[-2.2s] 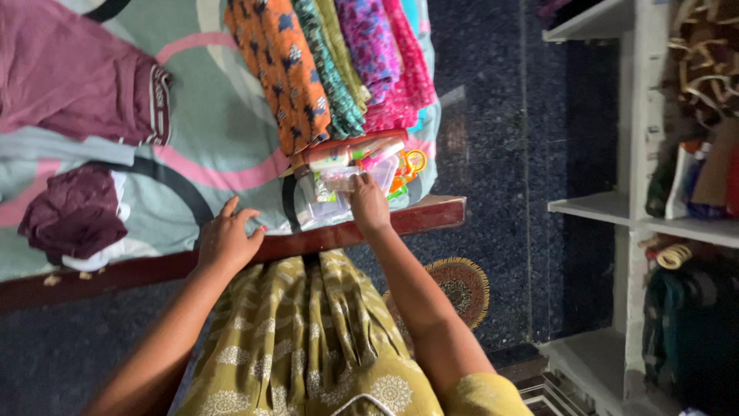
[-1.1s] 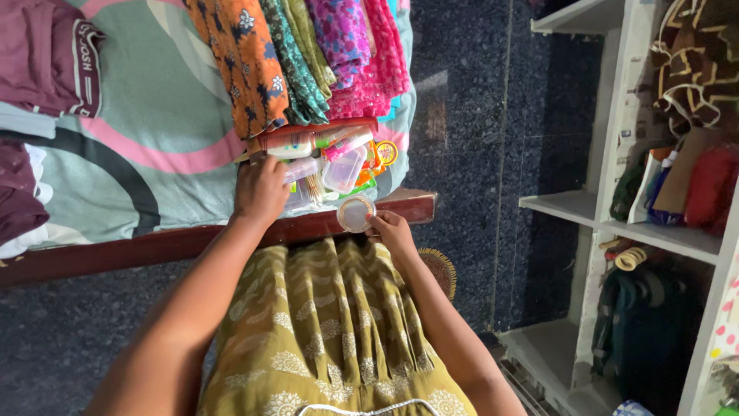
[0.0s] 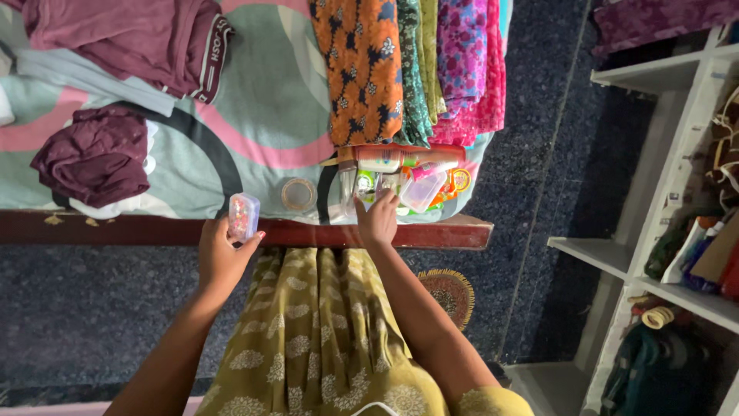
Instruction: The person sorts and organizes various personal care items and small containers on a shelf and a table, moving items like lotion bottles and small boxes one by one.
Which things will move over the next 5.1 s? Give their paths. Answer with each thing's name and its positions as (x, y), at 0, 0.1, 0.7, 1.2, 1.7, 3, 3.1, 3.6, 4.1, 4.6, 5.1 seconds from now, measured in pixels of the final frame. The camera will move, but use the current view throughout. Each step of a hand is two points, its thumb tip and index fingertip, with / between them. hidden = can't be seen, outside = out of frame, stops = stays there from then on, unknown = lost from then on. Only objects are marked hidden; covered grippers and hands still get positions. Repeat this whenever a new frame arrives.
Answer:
small clear box of red and white beads: (242, 216) (245, 215) (262, 220) (264, 225) (265, 220) (282, 224) (292, 228) (291, 236) (276, 239) (269, 241) (334, 266)
medium clear lidded plastic box: (423, 188) (423, 188) (423, 188) (423, 188) (423, 188) (387, 222) (366, 229) (340, 236) (326, 237) (318, 241) (415, 319)
larger clear box with pink contents: (349, 199) (349, 199) (349, 199) (374, 199) (366, 205) (375, 216) (375, 216) (375, 216) (375, 216) (361, 224) (436, 294)
small green and white tube: (365, 183) (365, 183) (345, 210) (341, 196) stops
left hand: (262, 234)/(240, 216) (265, 234)/(242, 220) (273, 237)/(245, 220) (273, 247)/(240, 226) (263, 225)/(262, 224) (275, 231)/(281, 226) (286, 235)/(288, 234) (283, 247)/(267, 228) (267, 248)/(268, 232) (259, 251)/(261, 235) (323, 271)/(329, 258)
right hand: (355, 199)/(384, 193) (353, 200)/(386, 191) (327, 227)/(355, 209) (376, 207)/(374, 216) (367, 221)/(362, 227) (363, 245)/(360, 242) (335, 251)/(331, 245) (307, 257)/(306, 246) (332, 243)/(354, 234) (343, 237)/(347, 248) (391, 284)/(384, 289)

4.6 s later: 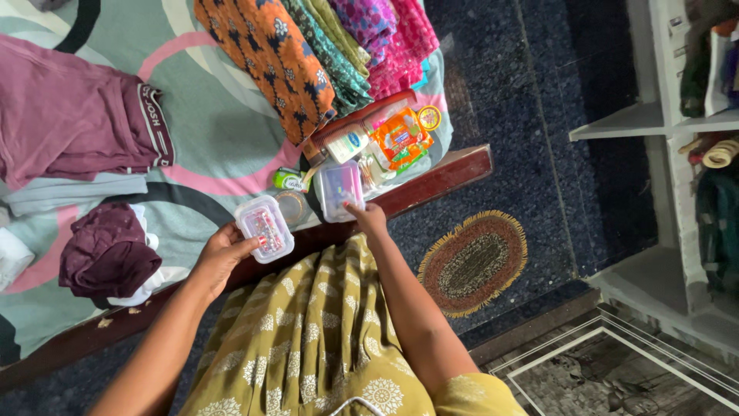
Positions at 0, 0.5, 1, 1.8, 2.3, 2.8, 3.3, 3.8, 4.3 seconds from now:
small clear box of red and white beads: (264, 229) (342, 243) (504, 337) outside outside outside outside outside outside
medium clear lidded plastic box: (264, 229) (351, 253) (537, 376) outside outside outside outside outside outside
larger clear box with pink contents: (339, 191) (413, 243) outside outside outside outside outside outside outside
left hand: (257, 241)/(256, 224) (326, 245)/(330, 230) (460, 306)/(464, 294) (720, 406)/(701, 392) outside outside outside outside outside
right hand: (345, 204)/(353, 213) (400, 239)/(396, 246) (511, 351)/(496, 344) outside outside outside outside outside outside

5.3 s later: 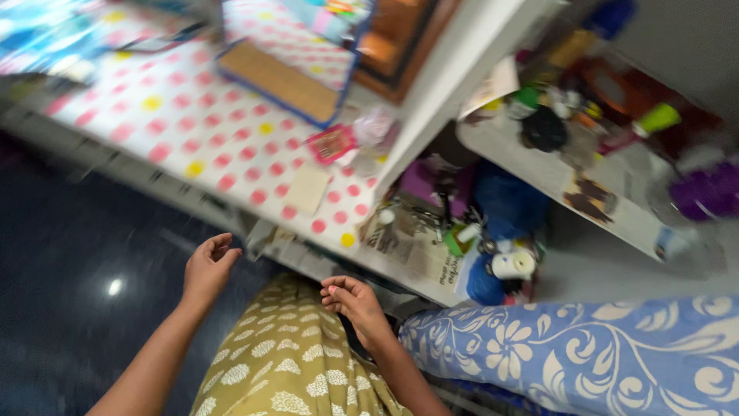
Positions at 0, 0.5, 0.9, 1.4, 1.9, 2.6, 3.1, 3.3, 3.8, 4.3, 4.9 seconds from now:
left hand: (238, 250)/(229, 237) outside outside outside outside outside outside outside outside outside outside
right hand: (333, 287)/(325, 287) outside outside outside outside outside outside outside outside outside outside

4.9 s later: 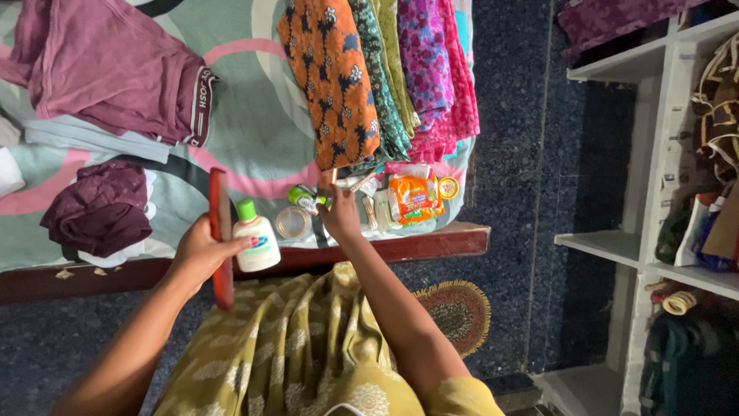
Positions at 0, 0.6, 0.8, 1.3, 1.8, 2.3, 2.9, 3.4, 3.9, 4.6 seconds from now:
long red comb: (221, 239) (173, 247) (223, 247) outside outside outside outside outside outside outside
white lotion bottle with green cap: (254, 240) (215, 246) (257, 250) outside outside outside outside outside outside outside
orange tube with dark cap: (327, 181) (318, 186) (330, 235) outside outside outside outside outside outside outside
left hand: (252, 242)/(241, 222) (213, 248)/(200, 229) (253, 251)/(241, 230) (427, 414)/(432, 369) outside outside outside outside outside outside
right hand: (318, 203)/(329, 184) (319, 198)/(331, 194) (336, 245)/(344, 239) outside outside outside outside outside outside outside

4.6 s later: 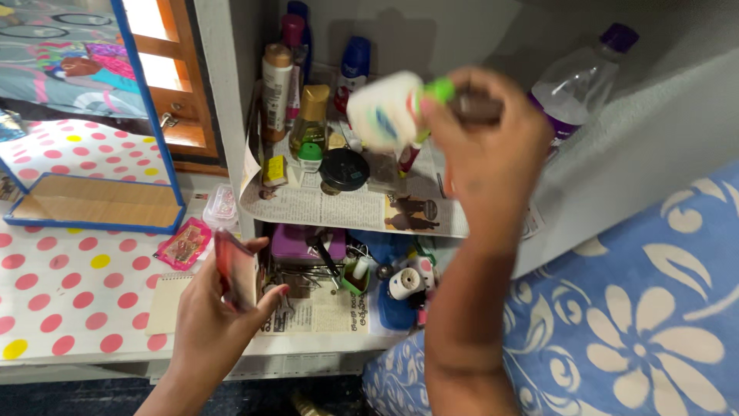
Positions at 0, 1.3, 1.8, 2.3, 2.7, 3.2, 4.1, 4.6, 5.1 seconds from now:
long red comb: (236, 273) (169, 280) (168, 282) (170, 281) (169, 287) (207, 329) (138, 313) (138, 313) hidden
white lotion bottle with green cap: (390, 110) hidden hidden (318, 66) (318, 66) (318, 66) hidden hidden hidden
orange tube with dark cap: (468, 127) (297, 102) (268, 115) (269, 125) (270, 117) (270, 117) hidden hidden hidden
left hand: (284, 290)/(258, 240) (225, 307)/(207, 272) (223, 310)/(206, 279) (224, 308)/(206, 275) (216, 293)/(197, 281) (235, 319)/(212, 326) outside outside outside
right hand: (426, 107)/(449, 84) (272, 60)/(278, 34) (266, 92)/(258, 61) (272, 111)/(259, 82) (214, 303)/(218, 272) (237, 383)/(228, 381) (179, 376)/(172, 349) outside outside

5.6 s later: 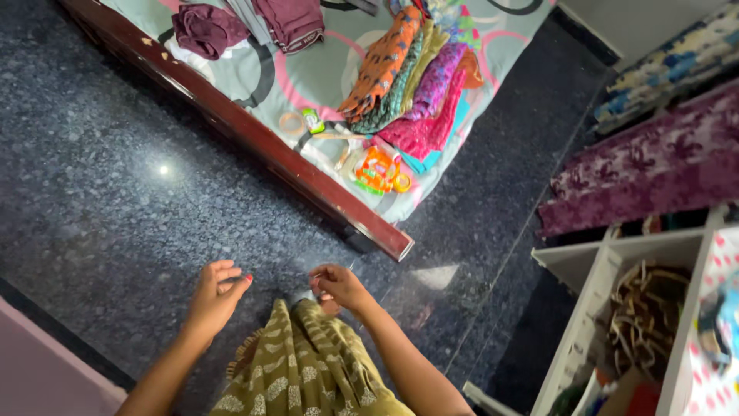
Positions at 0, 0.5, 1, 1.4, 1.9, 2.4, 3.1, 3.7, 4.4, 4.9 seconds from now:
round clear container with tan rim: (291, 121) (291, 121) (291, 121) (291, 121) (291, 121) hidden hidden (294, 123) outside outside
small green and white tube: (312, 120) (312, 120) (312, 120) (312, 120) (312, 120) (287, 42) (266, 56) (302, 119) outside outside
wooden toothbrush with blue bristles: (337, 136) (337, 136) (337, 136) (337, 136) (308, 61) (297, 45) (271, 60) (308, 125) outside outside
left hand: (248, 278)/(230, 263) (273, 230)/(272, 227) (254, 133)/(248, 124) (293, 118)/(292, 104) (286, 106)/(289, 100) (270, 92)/(281, 81) (245, 118)/(260, 87) (270, 171)/(292, 144) (289, 390)/(327, 400) outside
right hand: (316, 281)/(310, 275) (354, 233)/(347, 226) (330, 197)/(329, 192) (314, 175)/(315, 171) (316, 179)/(316, 175) (312, 177)/(311, 173) (311, 176)/(312, 172) (278, 192)/(290, 188) (289, 400)/(305, 398) outside

